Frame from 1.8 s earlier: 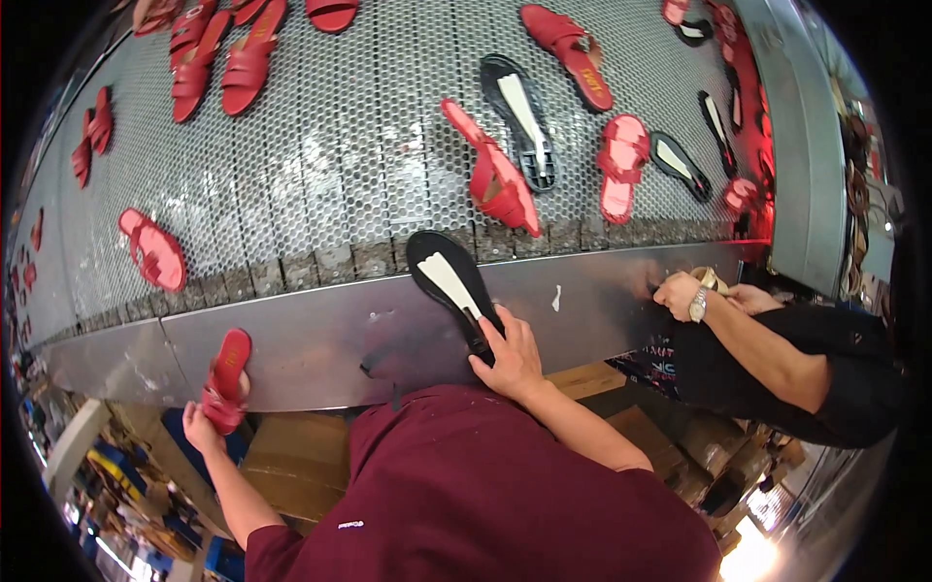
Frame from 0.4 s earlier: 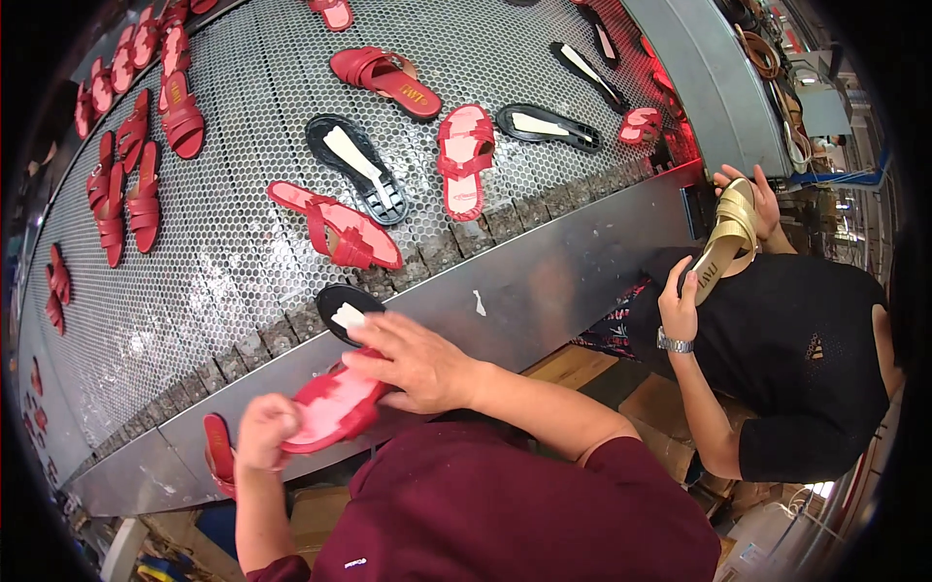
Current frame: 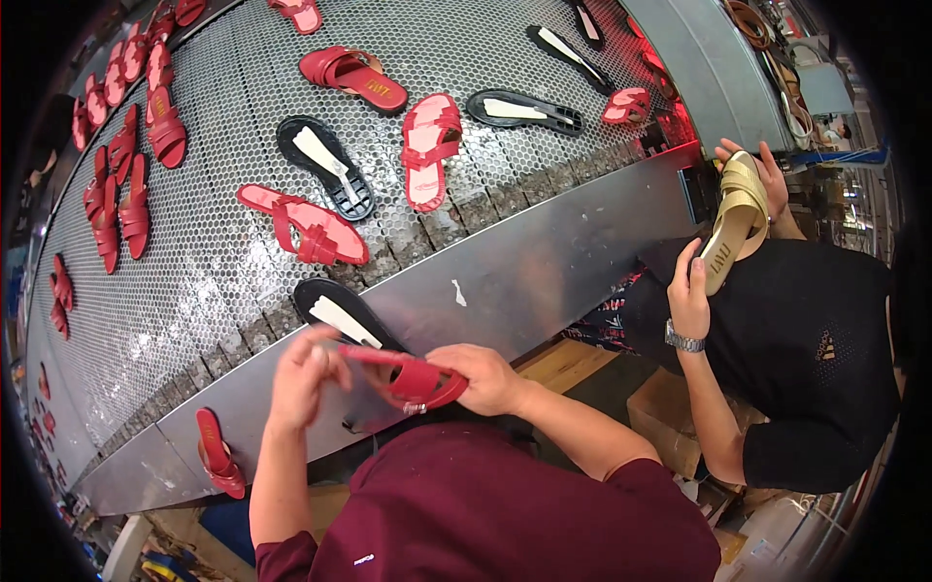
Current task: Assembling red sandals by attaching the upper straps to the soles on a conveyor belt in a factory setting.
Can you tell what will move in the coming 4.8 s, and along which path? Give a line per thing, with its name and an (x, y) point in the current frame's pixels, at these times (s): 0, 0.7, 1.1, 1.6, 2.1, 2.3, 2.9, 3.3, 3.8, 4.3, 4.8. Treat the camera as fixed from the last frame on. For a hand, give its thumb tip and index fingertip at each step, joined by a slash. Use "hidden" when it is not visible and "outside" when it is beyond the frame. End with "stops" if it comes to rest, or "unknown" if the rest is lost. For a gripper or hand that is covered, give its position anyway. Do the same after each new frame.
red sandal upper with buckle: (405, 375) (497, 310) (449, 321) (430, 331) (435, 328) (435, 327) (437, 327) (442, 323) (441, 353) (449, 325) (430, 319)
black sole with white strip: (342, 316) (376, 319) (381, 293) (390, 263) (404, 263) (405, 263) (404, 266) (406, 264) (460, 310) (475, 291) hidden
left hand: (322, 345)/(318, 332) (321, 281)/(330, 260) (372, 283)/(371, 241) (406, 276)/(396, 241) (414, 264)/(409, 242) (415, 263)/(409, 242) (429, 270)/(419, 253) (411, 295)/(407, 287) (436, 288)/(428, 293) (442, 303)/(426, 283) (524, 314)/(530, 273)
right hand: (441, 386)/(430, 360) (512, 335)/(504, 318) (471, 340)/(459, 326) (459, 338)/(446, 327) (467, 331)/(455, 322) (469, 328)/(456, 321) (475, 326)/(465, 319) (485, 319)/(474, 312) (493, 332)/(494, 325) (521, 302)/(522, 297) (539, 306)/(535, 279)

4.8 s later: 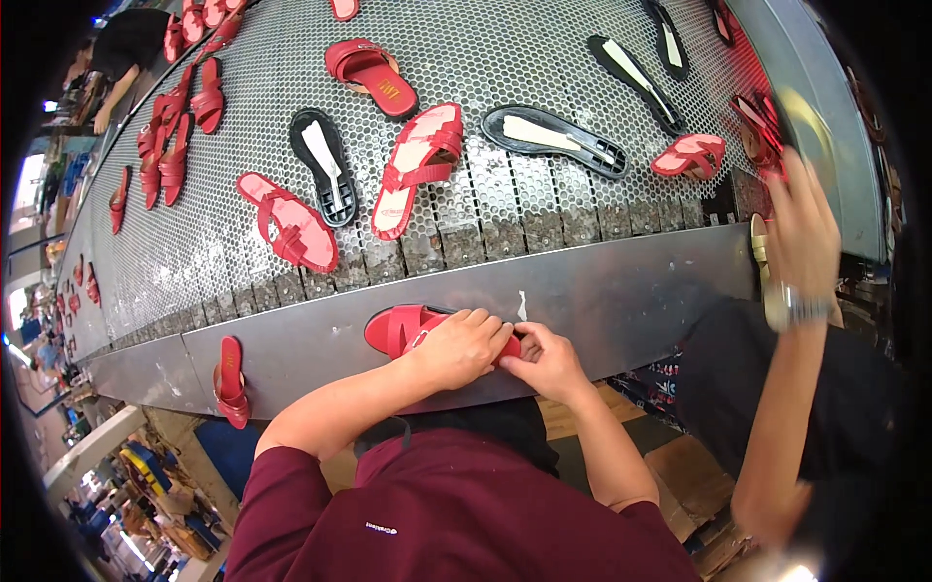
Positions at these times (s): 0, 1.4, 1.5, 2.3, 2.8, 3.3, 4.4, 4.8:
red sandal upper with buckle: (417, 332) (517, 351) (494, 366) (533, 343) (559, 334) (555, 293) outside outside
black sole with white strip: hidden (556, 339) (543, 329) (576, 264) (596, 249) (552, 391) hidden hidden
red sandal upper with buckle: (287, 223) (287, 223) (287, 223) (287, 223) (287, 223) (287, 223) (280, 252) (271, 233)
red sandal with black sole: (371, 77) (371, 77) (371, 77) (371, 77) (371, 77) (371, 77) (372, 57) (684, 235)
left hand: (487, 367)/(507, 327) (525, 364)/(541, 310) (535, 346)/(536, 306) (566, 284)/(551, 276) (543, 338)/(541, 339) (545, 292)/(547, 304) (279, 265)/(274, 258) (259, 259)/(257, 236)
right hand: (506, 365)/(517, 333) (551, 342)/(548, 317) (556, 343)/(551, 315) (531, 360)/(521, 353) (563, 329)/(548, 318) (563, 348)/(548, 322) (407, 89)/(419, 40) (676, 312)/(706, 279)

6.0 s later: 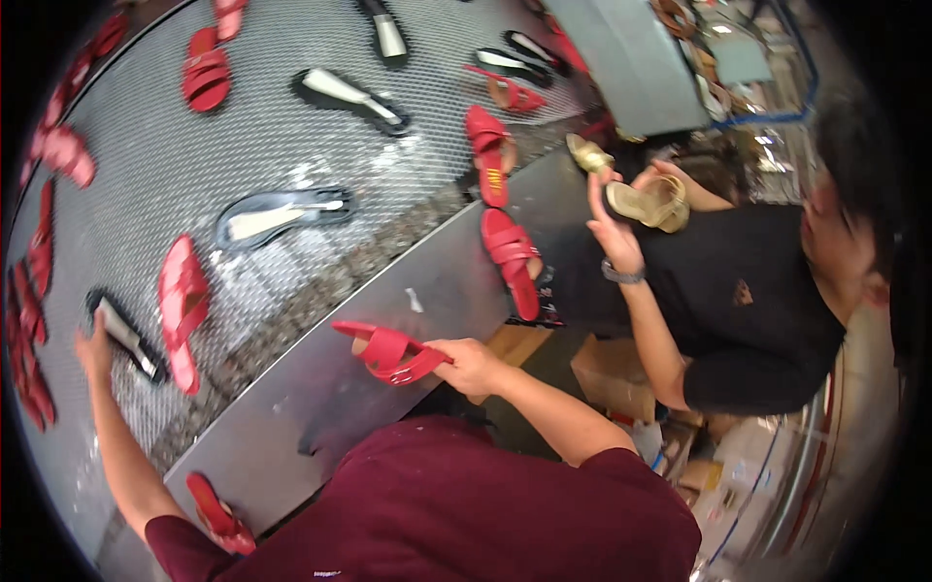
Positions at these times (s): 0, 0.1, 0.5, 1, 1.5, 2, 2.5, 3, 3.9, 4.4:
red sandal upper with buckle: (390, 354) (399, 355) (408, 346) (425, 316) (413, 307) (385, 325) (391, 321) (396, 321) (404, 323) (397, 319)
black sole with white strip: (127, 335) (129, 338) (135, 338) (171, 422) (354, 326) (337, 291) (348, 283) (351, 289) (412, 293) (457, 286)
left hand: (98, 310)/(78, 323) (99, 298)/(75, 313) (94, 312)/(86, 331) (98, 439)/(96, 419) (301, 306)/(309, 286) (359, 316)/(336, 276) (363, 299)/(349, 275) (375, 302)/(361, 284) (356, 316)/(356, 321) (452, 327)/(451, 286)
right hand: (433, 364)/(421, 346) (436, 366)/(428, 351) (439, 363)/(441, 354) (444, 333)/(444, 333) (431, 322)/(423, 321) (411, 335)/(404, 334) (416, 330)/(410, 329) (419, 327)/(416, 327) (448, 303)/(449, 295) (461, 301)/(456, 284)

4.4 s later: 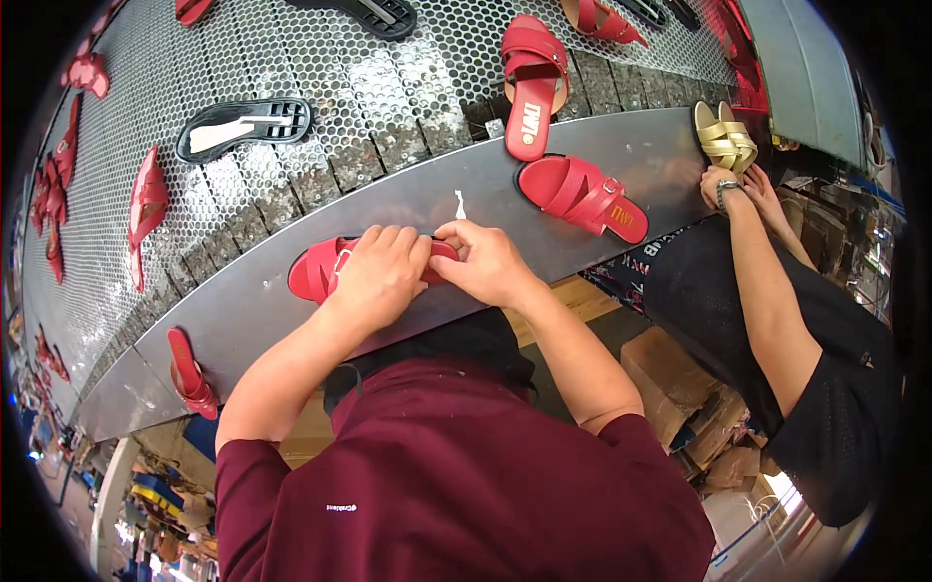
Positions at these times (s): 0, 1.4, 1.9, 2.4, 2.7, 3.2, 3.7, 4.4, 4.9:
red sandal upper with buckle: (342, 268) (413, 294) (436, 285) (456, 254) (423, 251) (388, 254) (387, 210) outside outside
black sole with white strip: (444, 242) (460, 231) (481, 189) (483, 145) (434, 141) (381, 138) (390, 317) hidden hidden
red sandal upper with buckle: (147, 211) (147, 211) (147, 211) (147, 211) (147, 211) (147, 211) (147, 211) (122, 219) (468, 175)
left hand: (416, 295)/(428, 241) (457, 259)/(446, 209) (475, 203)/(470, 195) (400, 214)/(397, 194) (398, 272)/(408, 266) (354, 267)/(363, 264) (330, 223)/(357, 213) (151, 257)/(150, 234) (214, 144)/(169, 154)
right hand: (435, 265)/(441, 240) (470, 251)/(459, 223) (499, 199)/(484, 187) (470, 246)/(456, 248) (421, 243)/(408, 240) (375, 272)/(364, 256) (378, 276)/(378, 225) (291, 197)/(314, 141) (482, 218)/(479, 198)

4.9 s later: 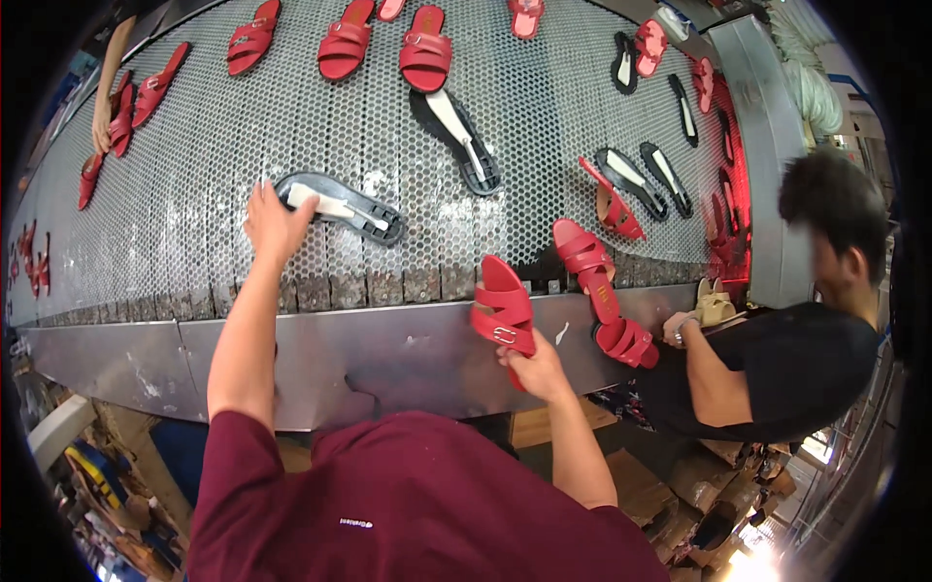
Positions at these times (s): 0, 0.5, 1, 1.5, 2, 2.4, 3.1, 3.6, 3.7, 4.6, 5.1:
red sandal upper with buckle: (504, 316) (525, 344) (547, 327) (501, 323) (509, 319) (516, 320) (518, 331) (512, 337) (510, 338) (566, 342) (583, 342)
black sole with white strip: (341, 208) (362, 218) (450, 308) (469, 266) (493, 262) (496, 264) (494, 284) (520, 312) (531, 321) (572, 340) (584, 340)
left hand: (312, 201)/(266, 181) (307, 194)/(292, 185) (397, 245)/(412, 240) (478, 279)/(467, 240) (496, 281)/(487, 251) (503, 284)/(495, 254) (494, 298)/(488, 289) (469, 297)/(462, 301) (454, 303)/(448, 302) (543, 358)/(562, 325) (553, 359)/(569, 324)
right hand: (507, 351)/(507, 335) (528, 366)/(525, 359) (551, 348)/(542, 340) (507, 344)/(498, 340) (509, 341)/(500, 338) (513, 339)/(506, 338) (520, 345)/(509, 340) (530, 343)/(530, 341) (542, 339)/(543, 342) (557, 365)/(560, 322) (573, 361)/(574, 322)

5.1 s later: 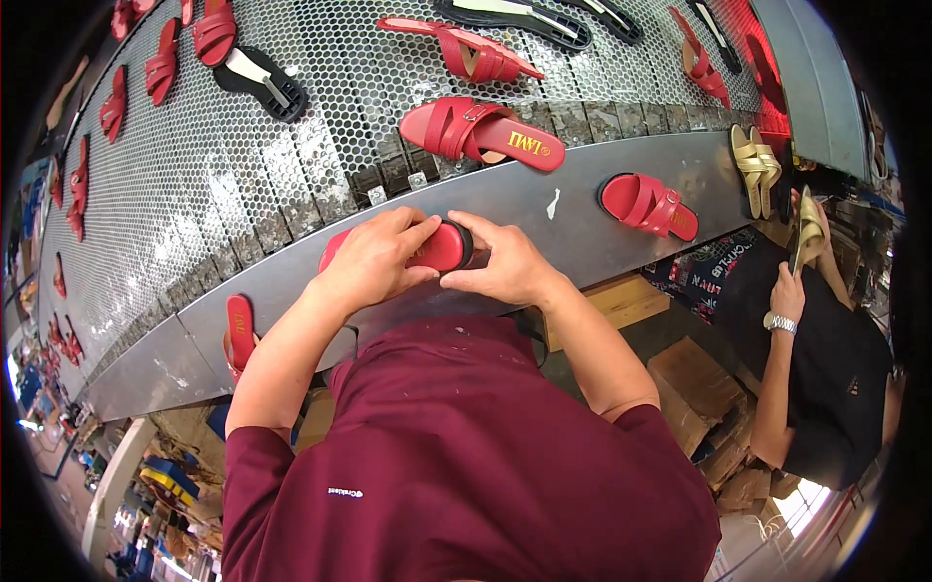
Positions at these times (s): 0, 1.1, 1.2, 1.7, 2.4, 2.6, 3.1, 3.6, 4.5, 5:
red sandal upper with buckle: (425, 247) (447, 222) (455, 218) (464, 217) outside stops
black sole with white strip: (463, 239) (466, 122) (476, 114) (473, 116) hidden hidden hidden hidden hidden hidden
red sandal upper with buckle: (482, 134) (482, 134) (482, 134) (482, 134) (482, 134) (457, 142) (509, 185) (548, 202) (536, 196) (475, 246)
black sole with white strip: (259, 81) (259, 81) (259, 81) (259, 81) (259, 81) (261, 85) (380, 172) (467, 210) (494, 196) (512, 172)
left hand: (427, 273)/(436, 221) (418, 165)/(421, 162) (392, 196)/(400, 187) (445, 230)/(450, 231) (310, 121)/(263, 113) (312, 121)/(291, 111) (432, 243)/(415, 238) (421, 178)/(389, 159) (471, 154)/(458, 147) (479, 153)/(489, 144)
right hand: (454, 271)/(450, 215) (451, 223)/(442, 225) (459, 214)/(450, 216) (473, 219)/(456, 210) (377, 70)/(387, 44) (480, 164)/(496, 112) (562, 201)/(559, 175) (575, 241)/(565, 222) (558, 218)/(550, 207) (528, 238)/(535, 216)

